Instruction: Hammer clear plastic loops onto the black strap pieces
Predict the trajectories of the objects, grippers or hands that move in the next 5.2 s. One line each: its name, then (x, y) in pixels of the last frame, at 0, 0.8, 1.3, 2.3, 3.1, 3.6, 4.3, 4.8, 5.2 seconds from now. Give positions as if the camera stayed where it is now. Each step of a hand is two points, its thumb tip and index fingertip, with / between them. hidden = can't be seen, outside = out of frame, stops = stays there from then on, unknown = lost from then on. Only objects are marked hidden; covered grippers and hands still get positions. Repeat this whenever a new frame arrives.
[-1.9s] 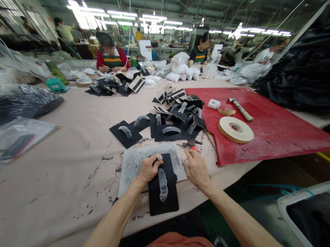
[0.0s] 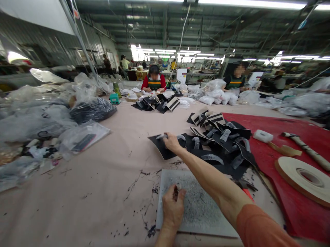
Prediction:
claw hammer with orange and black handle: (250, 197) (250, 197) (250, 197) (271, 228) (266, 206) (257, 206) (272, 225) stops
small white-wrapped punch tool: (178, 189) (190, 183) (200, 185) (205, 190) (206, 190) (206, 189) (201, 187) (174, 184) (174, 184)
black panel with clear-wrapped loop: (163, 145) (205, 224) (203, 223) (205, 227) (205, 226) (205, 226) (202, 226) (199, 194) hidden
left hand: (183, 188)/(182, 191) (195, 184)/(191, 180) (204, 185)/(201, 183) (207, 192)/(208, 192) (206, 193)/(208, 192) (207, 193)/(209, 192) (206, 185)/(202, 185) (180, 186)/(176, 187) (181, 184)/(176, 186)
right hand: (164, 138)/(163, 134) (210, 231)/(207, 209) (209, 229)/(206, 210) (260, 208)/(260, 215) (256, 205)/(262, 216) (254, 205)/(257, 216) (203, 213)/(203, 210) (216, 181)/(214, 181) (167, 185)/(163, 179)

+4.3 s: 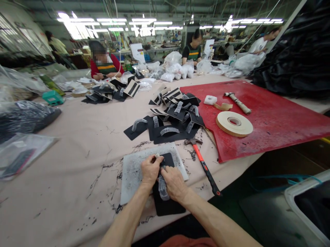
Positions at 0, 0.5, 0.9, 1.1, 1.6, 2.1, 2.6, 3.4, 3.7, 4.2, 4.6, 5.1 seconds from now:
claw hammer with orange and black handle: (203, 163) (203, 163) (203, 163) (203, 163) (203, 163) (203, 163) (203, 163) (204, 164) (201, 155) (191, 157) (190, 159) (194, 158)
small white-wrapped punch tool: (157, 158) (132, 165) (133, 165) (135, 164) (134, 164) (144, 159) (158, 157) (162, 158) stops
black panel with clear-wrapped loop: (166, 185) (158, 165) hidden hidden hidden hidden hidden hidden hidden hidden hidden hidden
black panel with clear-wrapped loop: (169, 133) (169, 133) (169, 133) (164, 133) (166, 154) (168, 183) (169, 181) (170, 184) stops
left hand: (160, 155)/(158, 157) (137, 164)/(137, 167) (138, 163)/(137, 166) (139, 162)/(139, 166) (139, 163)/(139, 164) (147, 159)/(146, 157) (160, 156)/(160, 155) (164, 160)/(165, 159) stops
right hand: (161, 177)/(162, 174) (164, 149)/(164, 149) (118, 169)/(114, 165) (162, 136)/(163, 129) (163, 145)/(165, 134) (163, 178)/(165, 168) (164, 178)/(166, 172) (202, 162)/(203, 161) (197, 151)/(196, 161) (188, 157)/(189, 163) (188, 156)/(191, 163) (190, 162)/(191, 156)

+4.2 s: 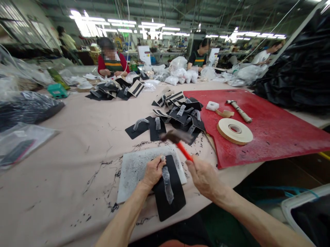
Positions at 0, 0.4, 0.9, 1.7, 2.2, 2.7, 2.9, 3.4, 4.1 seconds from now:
claw hammer with orange and black handle: (192, 161) (191, 162) (194, 162) (200, 168) (200, 168) (200, 168) (200, 168) (201, 169) (183, 169)
small white-wrapped punch tool: (163, 159) (164, 161) (163, 161) (121, 154) (147, 161) (151, 161) (152, 161) (156, 163) (157, 165)
black panel with clear-wrapped loop: (169, 187) (169, 188) (168, 187) (155, 176) (163, 189) (160, 188) (161, 188) (162, 190) (162, 194)
left hand: (164, 162)/(166, 161) (164, 162)/(167, 162) (164, 163)/(166, 160) (127, 150)/(125, 152) (151, 160)/(150, 160) (153, 159)/(153, 158) (154, 160)/(154, 159) (157, 165)/(159, 163) (158, 166)/(161, 163)
right hand: (189, 160)/(189, 166) (189, 159)/(191, 166) (189, 166)/(190, 160) (169, 165)/(162, 155) (160, 183)/(163, 170) (154, 185)/(161, 172) (154, 186)/(161, 173) (196, 171)/(199, 166) (179, 170)/(183, 175)

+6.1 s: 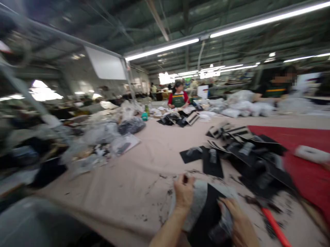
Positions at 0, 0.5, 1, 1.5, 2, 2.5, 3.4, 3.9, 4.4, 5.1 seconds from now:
claw hammer with orange and black handle: (276, 227) (276, 227) (276, 227) (276, 227) (276, 227) (276, 227) outside (272, 223) (301, 215) (295, 246)
small white-wrapped punch tool: (186, 178) (185, 185) (183, 192) (184, 190) (205, 190) (215, 196) (220, 200) (221, 204) stops
black panel with clear-wrapped loop: (212, 161) (212, 161) (213, 161) (224, 221) (220, 244) (221, 245) outside outside outside outside
right hand: (224, 207)/(217, 199) (158, 192)/(158, 184) (211, 153)/(215, 149) (218, 192)/(218, 183) (222, 228)/(221, 215) (223, 227)/(221, 218) outside (263, 221)/(272, 234) (283, 210)/(283, 221) (237, 237)/(228, 216)

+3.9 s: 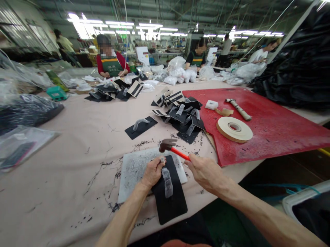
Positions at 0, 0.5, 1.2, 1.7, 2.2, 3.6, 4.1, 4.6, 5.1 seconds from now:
claw hammer with orange and black handle: (190, 159) (203, 146) (201, 161) (201, 161) (201, 161) (201, 161) (199, 160) (203, 145) (192, 168)
small white-wrapped punch tool: (163, 160) (163, 158) (162, 159) (147, 163) (132, 167) (161, 155) (163, 156) (164, 155) (164, 158)
black panel with clear-wrapped loop: (169, 189) (168, 185) (168, 186) (167, 186) (163, 160) (167, 182) stops
right hand: (186, 160)/(190, 165) (195, 148)/(195, 155) (173, 176)/(168, 166) (170, 176)/(163, 170) (174, 151)/(173, 142) (177, 169)/(179, 161) (196, 155)/(195, 160) (194, 152)/(196, 157) (191, 162)/(194, 167)

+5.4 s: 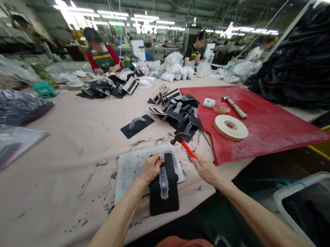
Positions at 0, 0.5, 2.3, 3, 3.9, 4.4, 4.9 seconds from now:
claw hammer with orange and black handle: (196, 159) (196, 162) (196, 162) (196, 162) (196, 162) (196, 161) (181, 155)
small white-wrapped punch tool: (161, 157) (160, 158) hidden (129, 166) (149, 154) (154, 156) (154, 155)
black panel with clear-wrapped loop: (137, 126) (137, 126) (137, 126) (161, 180) (158, 184) (161, 184) (162, 182)
right hand: (193, 158)/(194, 164) (165, 181)/(159, 177) unknown

